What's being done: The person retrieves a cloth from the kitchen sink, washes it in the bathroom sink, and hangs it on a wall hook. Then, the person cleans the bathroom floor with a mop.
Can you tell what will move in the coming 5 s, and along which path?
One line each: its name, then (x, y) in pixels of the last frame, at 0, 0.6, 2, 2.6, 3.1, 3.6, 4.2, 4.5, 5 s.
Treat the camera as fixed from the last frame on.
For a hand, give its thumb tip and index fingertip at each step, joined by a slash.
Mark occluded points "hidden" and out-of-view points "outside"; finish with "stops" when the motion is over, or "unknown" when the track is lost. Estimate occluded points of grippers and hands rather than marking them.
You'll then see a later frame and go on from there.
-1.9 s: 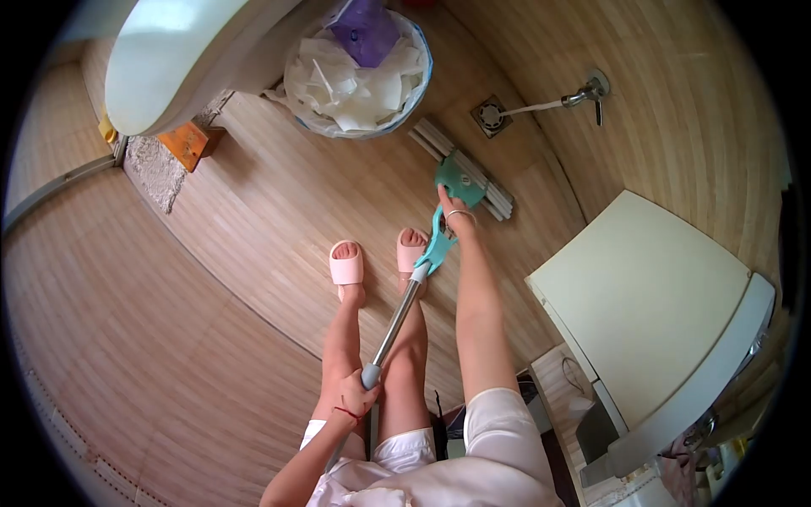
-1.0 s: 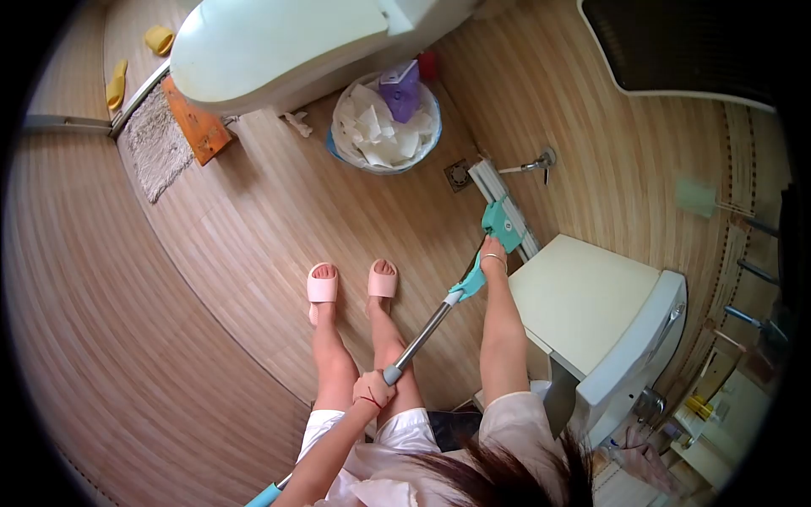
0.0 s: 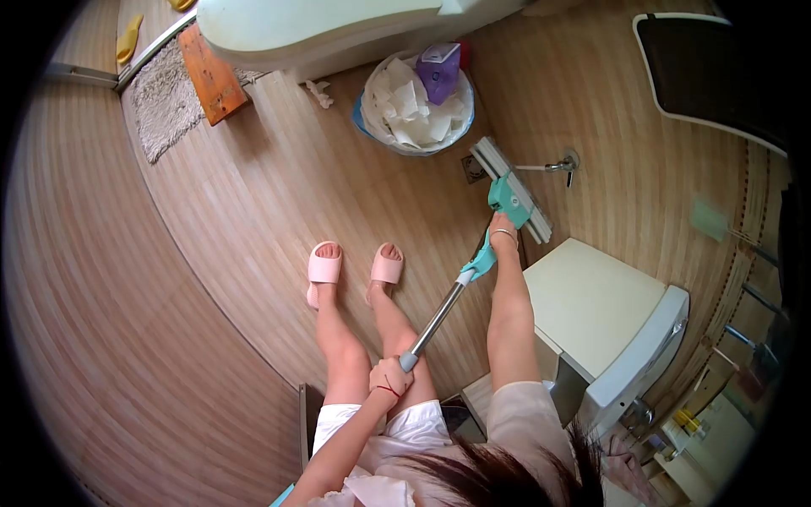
teal sponge mop with metal pole: (445, 308) (444, 305) (422, 263) (417, 276) (428, 275) (427, 285) (420, 286) (398, 285) (412, 287)
left hand: (410, 365)/(401, 365) (406, 369)/(399, 365) (423, 274)/(415, 269) (420, 283)/(413, 281) (432, 280)/(422, 277) (439, 297)/(421, 287) (394, 370)/(372, 364) (366, 367)/(348, 367) (399, 363)/(382, 377)
right hand: (497, 212)/(499, 220) (484, 210)/(493, 214) (450, 202)/(446, 205) (452, 216)/(448, 221) (461, 216)/(456, 221) (572, 197)/(576, 197) (457, 209)/(461, 214) (438, 210)/(439, 222) (447, 211)/(435, 231)

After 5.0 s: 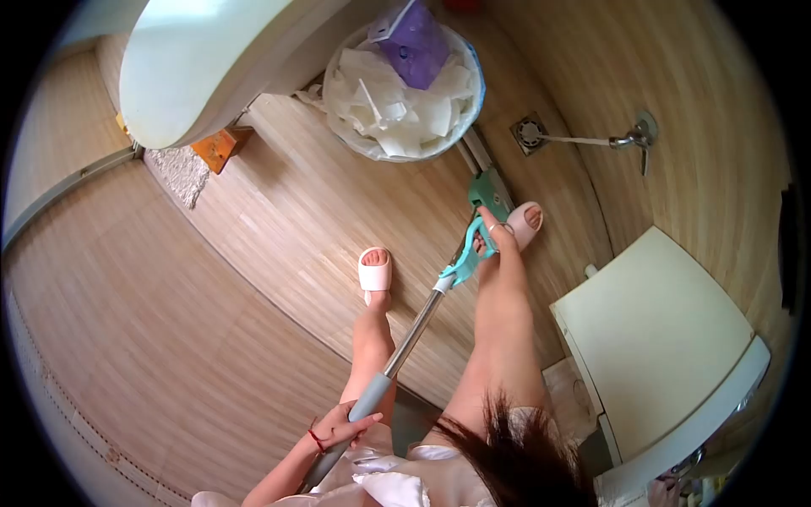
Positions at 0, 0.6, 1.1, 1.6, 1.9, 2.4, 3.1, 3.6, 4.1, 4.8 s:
teal sponge mop with metal pole: (422, 319) (443, 329) (441, 336) (441, 338) (432, 346) (427, 340) (424, 330) (418, 337) (415, 327) (419, 338)
left hand: (378, 416)/(368, 422) (416, 428)/(400, 439) (408, 429)/(398, 438) (405, 428)/(398, 436) (405, 424)/(400, 429) (399, 430)/(391, 431) (378, 427)/(380, 426) (378, 427)/(377, 424) (373, 421)/(373, 417) (383, 426)/(381, 422)
right hand: (483, 206)/(473, 231) (514, 206)/(512, 221) (517, 215)/(520, 220) (529, 229)/(525, 234) (477, 291)/(483, 281) (469, 282)/(485, 286) (464, 294)/(480, 286) (496, 270)/(511, 258) (480, 233)/(484, 230) (525, 269)/(534, 259)

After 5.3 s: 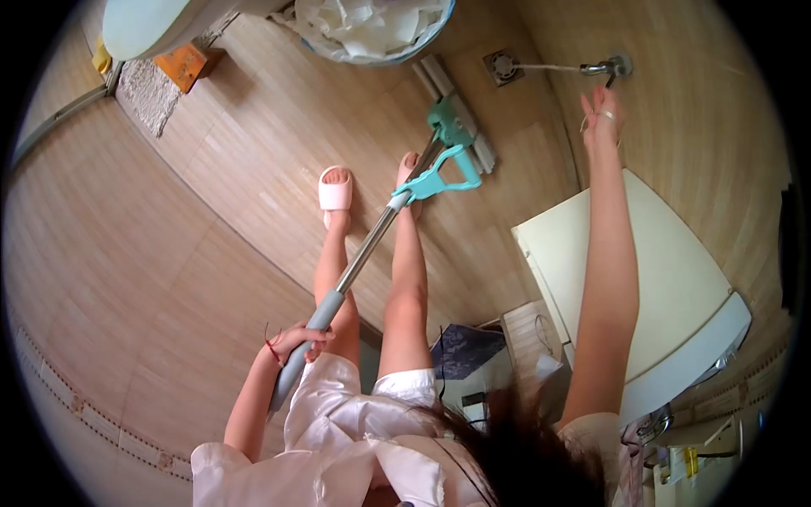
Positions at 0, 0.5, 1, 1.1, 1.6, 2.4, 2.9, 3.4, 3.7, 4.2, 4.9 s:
teal sponge mop with metal pole: (374, 238) (371, 241) (400, 258) (409, 271) (436, 295) (430, 296) (428, 297) (383, 256) (372, 249) (355, 250) (359, 257)
left hand: (330, 337)/(329, 335) (334, 337)/(331, 340) (360, 372)/(355, 362) (361, 378)/(354, 364) (334, 185)/(324, 176) (336, 184)/(325, 174) (334, 209)/(323, 197) (362, 368)/(359, 361) (352, 364)/(350, 361) (327, 352)/(326, 350) (338, 353)/(337, 355)
right hand: (604, 83)/(604, 80) (440, 138)/(473, 124) (433, 163)/(453, 167) (448, 176)/(451, 180) (520, 184)/(485, 181) (502, 188)/(470, 193) (513, 191)/(475, 192) (447, 196)/(452, 195) (412, 195)/(427, 193) (396, 213)/(405, 204) (399, 211)/(414, 205)

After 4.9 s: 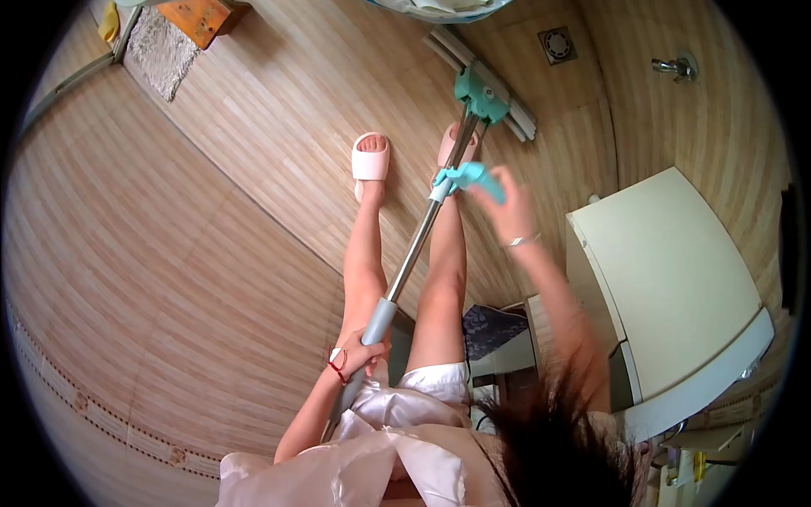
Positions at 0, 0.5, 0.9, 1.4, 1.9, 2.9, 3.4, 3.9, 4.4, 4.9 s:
teal sponge mop with metal pole: (419, 238) (420, 238) (418, 240) (417, 238) (417, 246) (484, 240) (390, 394) outside (531, 428) (550, 448)
left hand: (386, 347)/(383, 348) (387, 346)/(384, 348) (388, 345)/(384, 347) (387, 345)/(381, 346) (390, 350)/(380, 337) (336, 449)/(321, 434) outside outside outside outside
right hand: (470, 188)/(485, 183) (466, 137)/(477, 113) (449, 152)/(458, 136) (453, 168)/(463, 132) (432, 197)/(443, 197) (486, 162)/(490, 185) (409, 241)/(410, 256) (470, 401)/(465, 406) (527, 430)/(528, 428) (553, 441)/(554, 439)

